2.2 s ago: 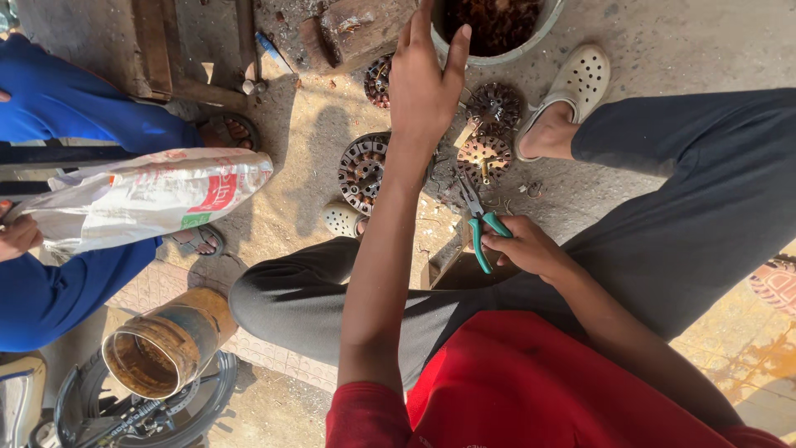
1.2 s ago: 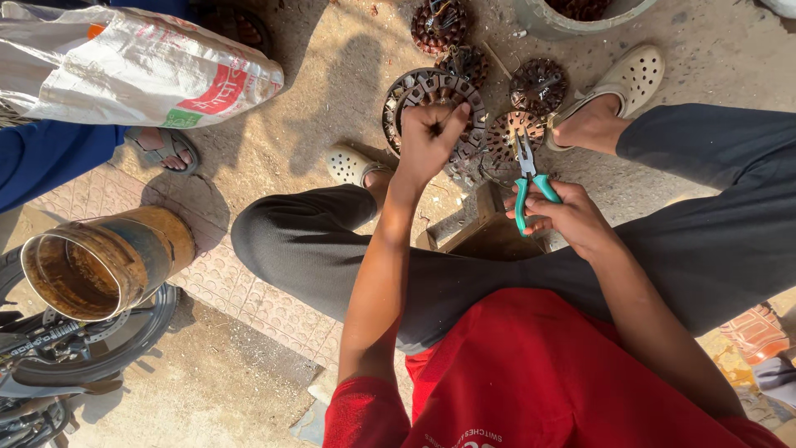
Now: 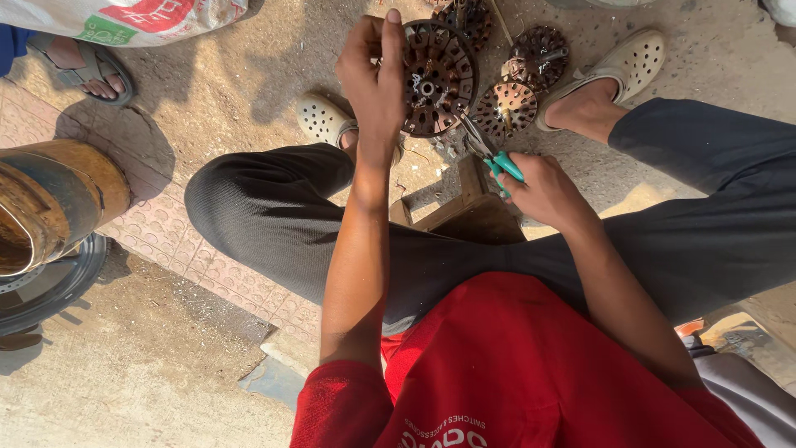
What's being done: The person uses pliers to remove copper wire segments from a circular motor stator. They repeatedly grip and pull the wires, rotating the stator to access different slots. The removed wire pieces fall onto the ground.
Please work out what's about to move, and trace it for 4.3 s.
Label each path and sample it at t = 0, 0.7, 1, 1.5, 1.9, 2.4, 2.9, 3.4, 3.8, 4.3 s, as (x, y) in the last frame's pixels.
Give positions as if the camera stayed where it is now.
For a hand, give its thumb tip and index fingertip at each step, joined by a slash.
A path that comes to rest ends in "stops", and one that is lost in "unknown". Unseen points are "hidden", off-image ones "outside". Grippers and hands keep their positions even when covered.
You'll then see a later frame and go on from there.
teal-handled pliers: (491, 157) (492, 128) (492, 126) (480, 143) (483, 130) (493, 123) (485, 143) (493, 130) (472, 147) (543, 153)
copper wire segment: hidden hidden hidden hidden hidden hidden hidden (455, 81) (458, 81) (547, 77)
left hand: (395, 24)/(400, 48) (414, 33)/(392, 29) (415, 33)/(394, 30) (415, 30)/(392, 30) (410, 31)/(390, 31) (408, 31)/(387, 33) (410, 31)/(388, 33) (411, 31)/(389, 35) (410, 30)/(389, 36) (402, 7)/outside
right hand: (501, 175)/(504, 175) (497, 142)/(499, 132) (494, 163)/(504, 144) (483, 168)/(469, 165) (482, 166)/(497, 153) (484, 148)/(508, 124) (478, 184)/(486, 161) (477, 151)/(494, 163) (488, 136)/(469, 169) (567, 149)/(532, 170)

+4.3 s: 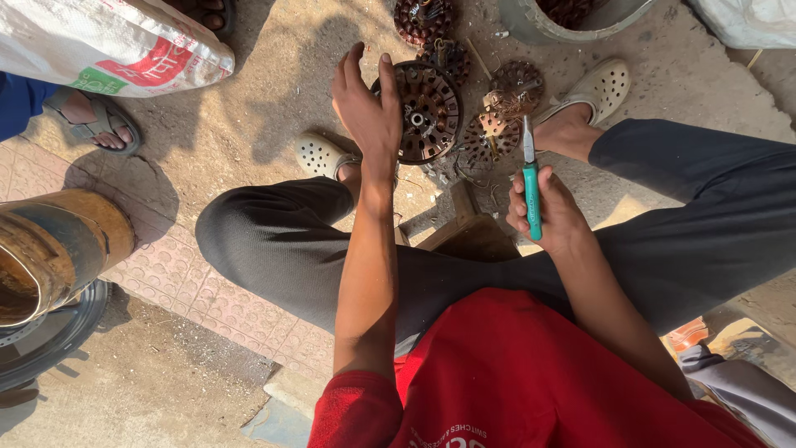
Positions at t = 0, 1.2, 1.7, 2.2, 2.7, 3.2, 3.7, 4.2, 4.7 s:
teal-handled pliers: (530, 174) (482, 187) (480, 150) (491, 130) (477, 138) (469, 136) (465, 166) (472, 157) (452, 192)
copper wire segment: hidden hidden hidden hidden hidden hidden hidden (434, 127) (421, 161)
left hand: (391, 53)/(362, 42) (483, 4)/outside (398, 70)/(376, 62) (411, 66)/(397, 60) (409, 70)/(395, 61) (406, 67)/(393, 59) (416, 70)/(402, 64) (411, 72)/(387, 75) (403, 74)/(387, 70)
right hand: (552, 168)/(521, 190) (489, 205)/(480, 201) (488, 163)/(496, 156) (492, 146)/(493, 126) (478, 156)/(484, 138) (471, 153)/(489, 142) (463, 174)/(471, 164) (488, 189)/(492, 142) (472, 237)/(445, 220)

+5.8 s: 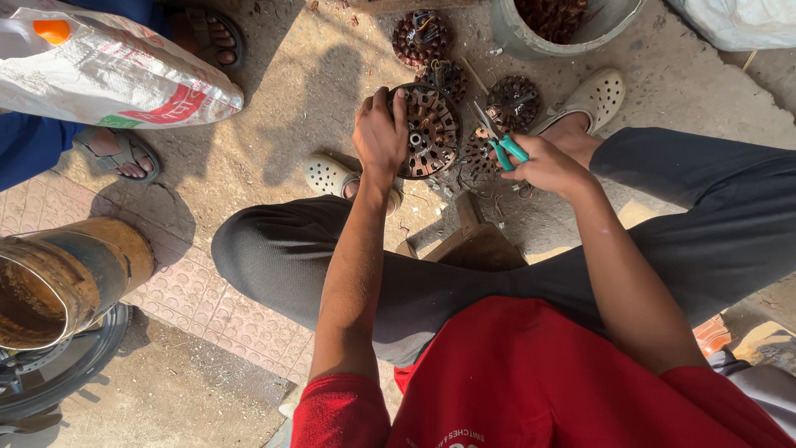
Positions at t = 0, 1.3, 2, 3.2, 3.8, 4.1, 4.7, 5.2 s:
teal-handled pliers: (499, 141) (502, 142) (480, 146) (476, 172) (486, 147) (483, 159) (472, 187) (477, 174)
left hand: (397, 91)/(385, 88) (405, 88)/(388, 87) (405, 94)/(389, 89) (411, 94)/(396, 91) (414, 93)/(399, 92) (407, 90)/(372, 93) (408, 93)/(385, 105) (409, 93)/(386, 107)
right hand: (510, 174)/(494, 152) (532, 151)/(505, 142) (503, 163)/(515, 151) (482, 205)/(487, 198) (508, 148)/(494, 119) (520, 179)/(507, 151) (472, 212)/(468, 204) (463, 194)/(486, 193)

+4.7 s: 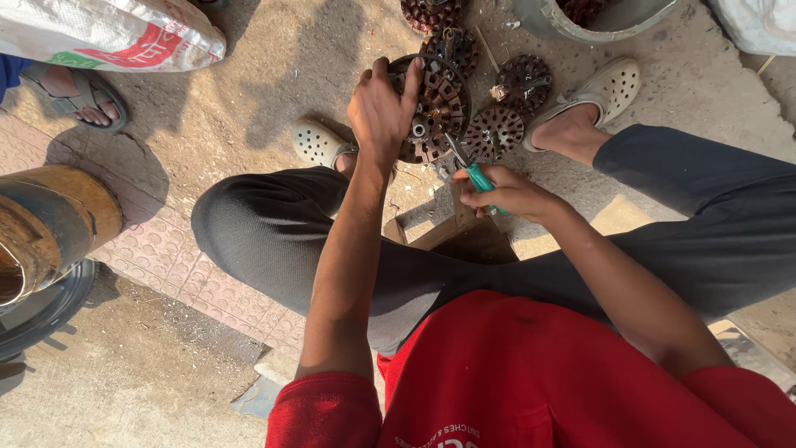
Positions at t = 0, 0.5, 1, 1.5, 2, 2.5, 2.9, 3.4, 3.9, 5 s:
teal-handled pliers: (471, 172) (478, 158) (494, 181) (625, 50) (532, 124) (488, 145) (491, 142) (481, 139) (481, 130) (468, 177)
right hand: (468, 199)/(465, 188) (461, 179)/(485, 178) (517, 175)/(492, 196) (598, 73)/(589, 59) (525, 141)/(519, 138) (506, 165)/(501, 149) (502, 159)/(504, 138) (485, 152)/(489, 129) (491, 176)/(499, 146) (478, 216)/(457, 193)

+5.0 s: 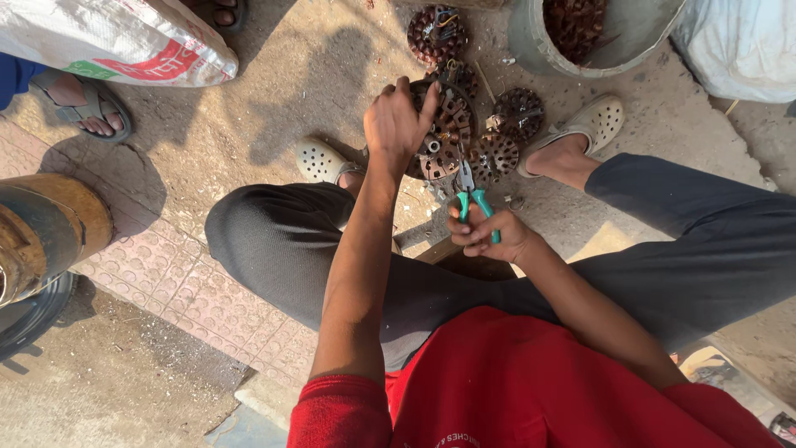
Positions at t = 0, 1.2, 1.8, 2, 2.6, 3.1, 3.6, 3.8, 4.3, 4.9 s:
teal-handled pliers: (471, 197) (556, 138) (562, 124) (563, 116) (537, 108) (551, 130) (587, 78) (560, 124) (503, 146) (501, 136)
large circular motor stator: (435, 134) (428, 136) (429, 146) (429, 147) (427, 151) (430, 147) (432, 136) stops
left hand: (434, 83)/(407, 94) (424, 84)/(398, 90) (427, 95)/(401, 96) (425, 94)/(400, 93) (422, 104)/(396, 98) (424, 95)/(399, 93) (428, 84)/(401, 89) (419, 80)/(389, 74) (417, 86)/(390, 90) (426, 93)/(391, 87)
right hand: (481, 234)/(460, 211) (542, 151)/(535, 144) (560, 138)/(574, 124) (562, 130)/(576, 120) (539, 127)/(549, 109) (557, 150)/(562, 153) (570, 113)/(562, 98) (546, 147)/(542, 133) (521, 172)/(514, 164) (516, 156)/(532, 148)

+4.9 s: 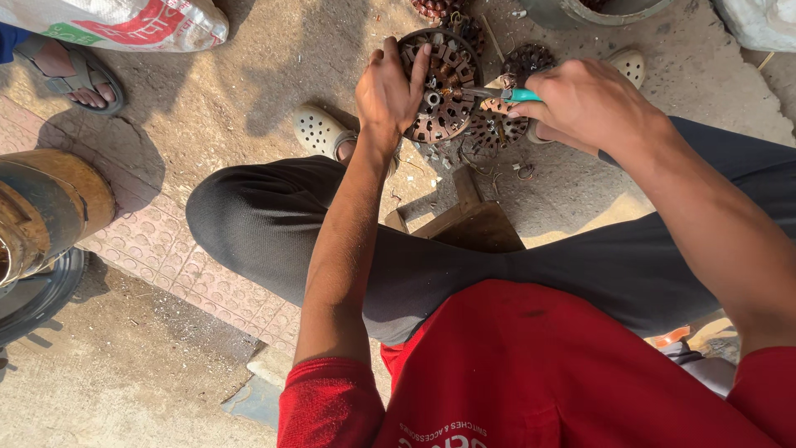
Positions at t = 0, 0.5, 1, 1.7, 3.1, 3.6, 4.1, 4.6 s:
teal-handled pliers: (507, 95) (498, 107) (490, 119) (489, 125) (511, 117) (560, 77) (538, 126) (503, 104)
copper wire segment: (451, 92) (446, 100) (452, 102) (448, 99) (471, 112) (573, 16) hidden hidden
left hand: (426, 49)/(389, 45) (431, 50)/(399, 44) (435, 52)/(400, 42) (438, 51)/(400, 41) (417, 56)/(429, 31) (431, 56)/(418, 40) (436, 45)/(399, 36) (418, 48)/(383, 37)
right hand: (523, 116)/(541, 107) (502, 122)/(509, 105) (502, 159)/(495, 112) (494, 161)/(503, 116) (528, 125)/(526, 106) (546, 126)/(528, 91) (529, 152)/(519, 131) (536, 131)/(508, 95)

